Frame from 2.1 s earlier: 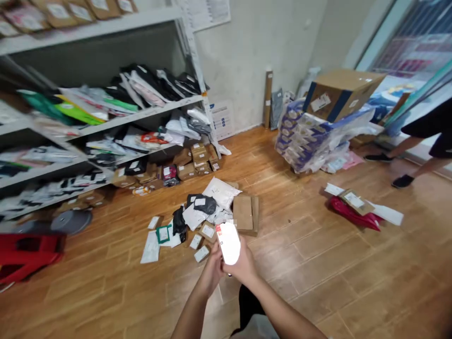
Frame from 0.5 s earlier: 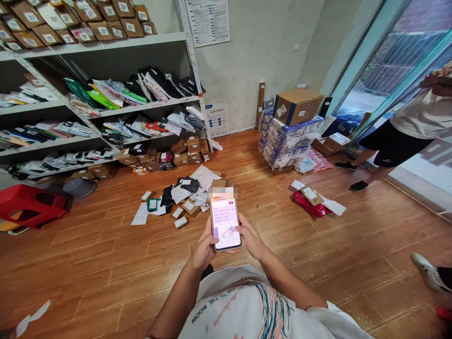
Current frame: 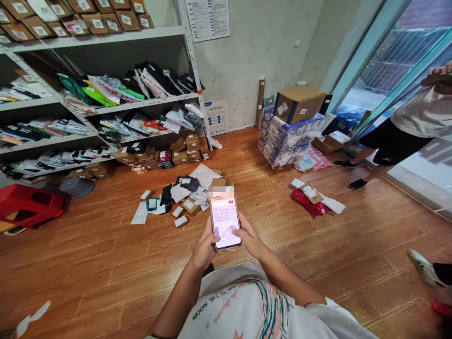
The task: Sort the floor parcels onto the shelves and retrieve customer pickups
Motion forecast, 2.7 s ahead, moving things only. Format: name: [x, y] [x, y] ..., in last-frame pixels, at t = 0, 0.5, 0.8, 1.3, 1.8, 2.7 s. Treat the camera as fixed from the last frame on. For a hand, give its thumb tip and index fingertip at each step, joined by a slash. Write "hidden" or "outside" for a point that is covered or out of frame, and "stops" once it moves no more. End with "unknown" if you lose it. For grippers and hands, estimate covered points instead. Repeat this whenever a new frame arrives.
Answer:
right hand: [231, 230]/[227, 215] [230, 231]/[226, 213] [225, 238]/[225, 213] [223, 237]/[223, 215] [235, 209]/[227, 204] [232, 235]/[235, 205]

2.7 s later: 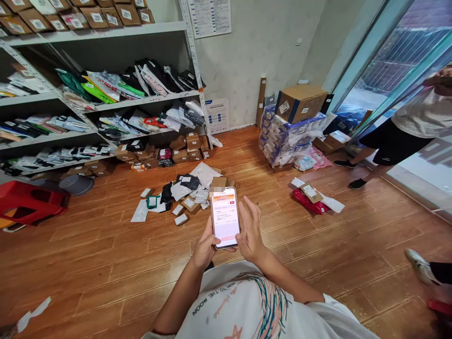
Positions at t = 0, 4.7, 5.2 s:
smartphone: [225, 218] hidden [110, 74]

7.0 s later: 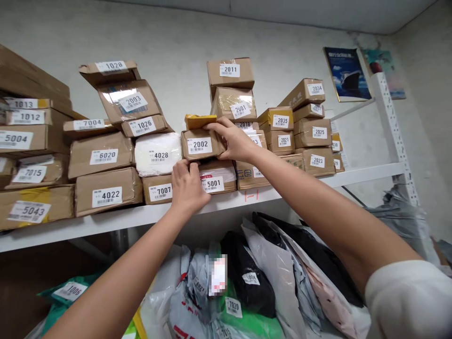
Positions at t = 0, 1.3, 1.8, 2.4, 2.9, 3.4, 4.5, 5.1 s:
cardboard box labeled 5001: [213, 179] [230, 181] [202, 231] [181, 266] [194, 269] [201, 268] stops
cardboard box labeled 2002 with yellow packet: [201, 143] [208, 129] [209, 133] [207, 135] [203, 123] [203, 171] [207, 185] [201, 184]
left hand: [201, 189]/[199, 167] [204, 202]/[215, 155] unknown
right hand: [220, 156]/[204, 130] [221, 144]/[210, 113] [222, 145]/[213, 114] [216, 149]/[211, 113] [211, 144]/[203, 102] [214, 183]/[203, 156] [336, 141]/[337, 145] [324, 142]/[329, 147]

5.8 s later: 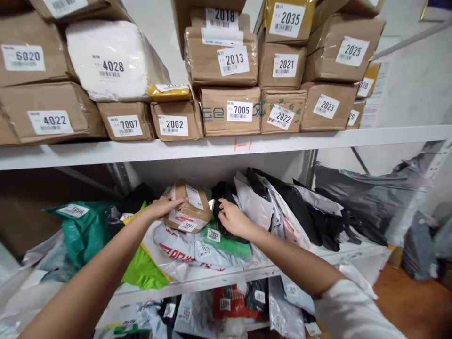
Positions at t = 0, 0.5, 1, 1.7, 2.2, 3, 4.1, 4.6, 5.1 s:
smartphone: [211, 204] [212, 212] [228, 211] hidden hidden hidden hidden hidden hidden
cardboard box labeled 5001: [189, 208] [163, 198] [152, 275] outside hidden outside outside outside outside
left hand: [186, 199]/[175, 203] [119, 208]/[135, 194] [74, 277]/[120, 238] outside unknown
right hand: [223, 214]/[219, 205] [199, 211]/[205, 211] [209, 223]/[216, 224] unknown

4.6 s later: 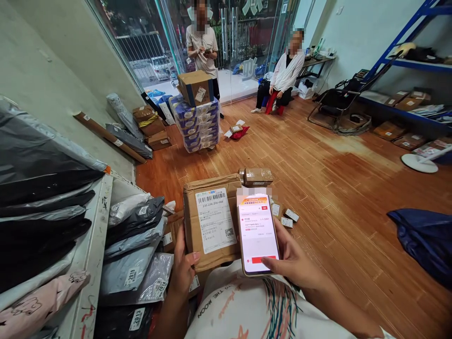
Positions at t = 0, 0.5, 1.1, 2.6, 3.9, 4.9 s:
smartphone: [258, 234] [259, 234] [258, 232] [257, 236] [252, 235] [240, 215]
cardboard box labeled 5001: [213, 222] [214, 222] [215, 220] [210, 224] [207, 221] [198, 205]
left hand: [195, 249]/[186, 220] [196, 249]/[187, 219] [196, 246]/[187, 216] [193, 252]/[183, 221] [191, 245]/[184, 218] [185, 222]/[180, 205]
right hand: [263, 260]/[259, 215] [265, 258]/[260, 214] [265, 256]/[262, 209] [264, 268]/[258, 217] [263, 232]/[254, 216] [248, 199]/[242, 200]

